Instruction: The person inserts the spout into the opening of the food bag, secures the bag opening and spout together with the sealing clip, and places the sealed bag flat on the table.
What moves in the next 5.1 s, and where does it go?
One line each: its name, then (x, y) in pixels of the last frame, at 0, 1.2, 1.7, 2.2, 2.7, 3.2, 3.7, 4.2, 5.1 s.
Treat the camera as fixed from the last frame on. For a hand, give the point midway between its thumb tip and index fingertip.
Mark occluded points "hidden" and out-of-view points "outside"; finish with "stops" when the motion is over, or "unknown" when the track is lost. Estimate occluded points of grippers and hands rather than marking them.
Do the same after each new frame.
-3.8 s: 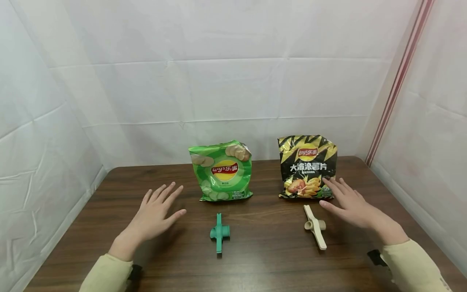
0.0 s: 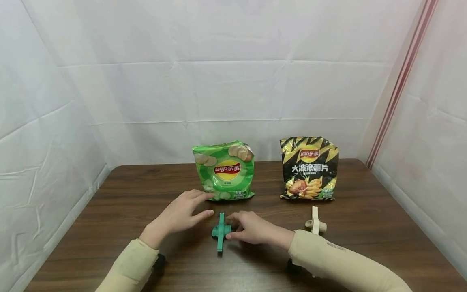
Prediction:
green sealing clip: (220, 232) (220, 231) (220, 231) (219, 227) (224, 223) (229, 212) (232, 210) (229, 206) (230, 205)
green capped spout: (224, 231) (224, 231) (223, 231) (222, 226) (226, 221) (232, 211) (234, 206) (231, 201) (233, 199)
right hand: (223, 224) (225, 229) (224, 227) (223, 221) (226, 214) (229, 202) (229, 198) stops

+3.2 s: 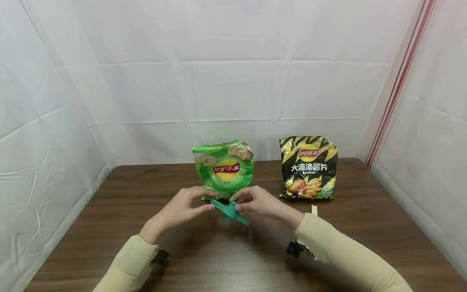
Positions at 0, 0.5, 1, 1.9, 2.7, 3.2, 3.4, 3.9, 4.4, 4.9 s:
green capped spout: (231, 210) (233, 205) (231, 201) (232, 199) (232, 198) (232, 198) (233, 197) (232, 197) (228, 202) (228, 204)
left hand: (213, 199) (214, 203) (211, 200) (210, 199) (208, 199) (208, 199) (209, 199) (209, 203) (211, 211) (209, 216)
right hand: (229, 202) (228, 197) (228, 192) (226, 195) (226, 195) (226, 194) (226, 193) (226, 194) (224, 196) (224, 198)

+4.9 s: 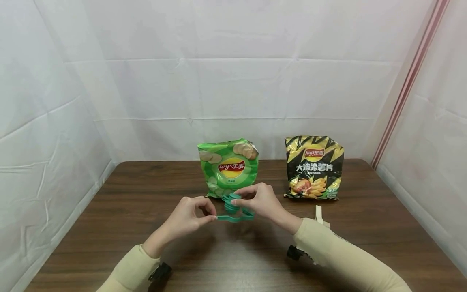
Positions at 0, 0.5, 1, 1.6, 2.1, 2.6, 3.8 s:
green sealing clip: (236, 216) (236, 221) (235, 222) stops
green capped spout: (233, 202) (238, 202) (238, 201) (238, 201) (239, 199) (242, 194) (248, 184)
left hand: (213, 214) (212, 219) (212, 225) (210, 229) (210, 225) (201, 187) (204, 149)
right hand: (228, 196) (233, 195) (234, 193) (234, 193) (236, 192) (238, 188) (244, 178)

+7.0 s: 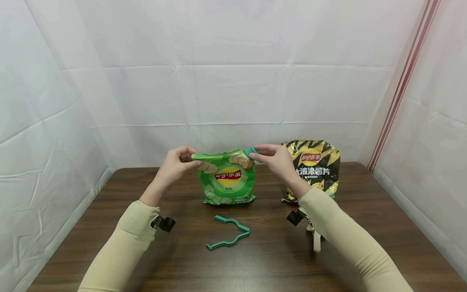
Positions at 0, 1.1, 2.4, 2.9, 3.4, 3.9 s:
left hand: (199, 159) (219, 154) (230, 160) stops

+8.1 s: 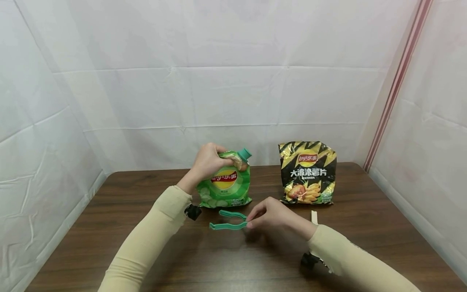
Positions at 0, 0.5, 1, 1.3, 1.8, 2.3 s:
green sealing clip: (231, 221) (243, 208) (251, 199) (257, 189) (262, 182) (256, 168)
right hand: (242, 220) (254, 210) (262, 203) (267, 197) (272, 190) (266, 178)

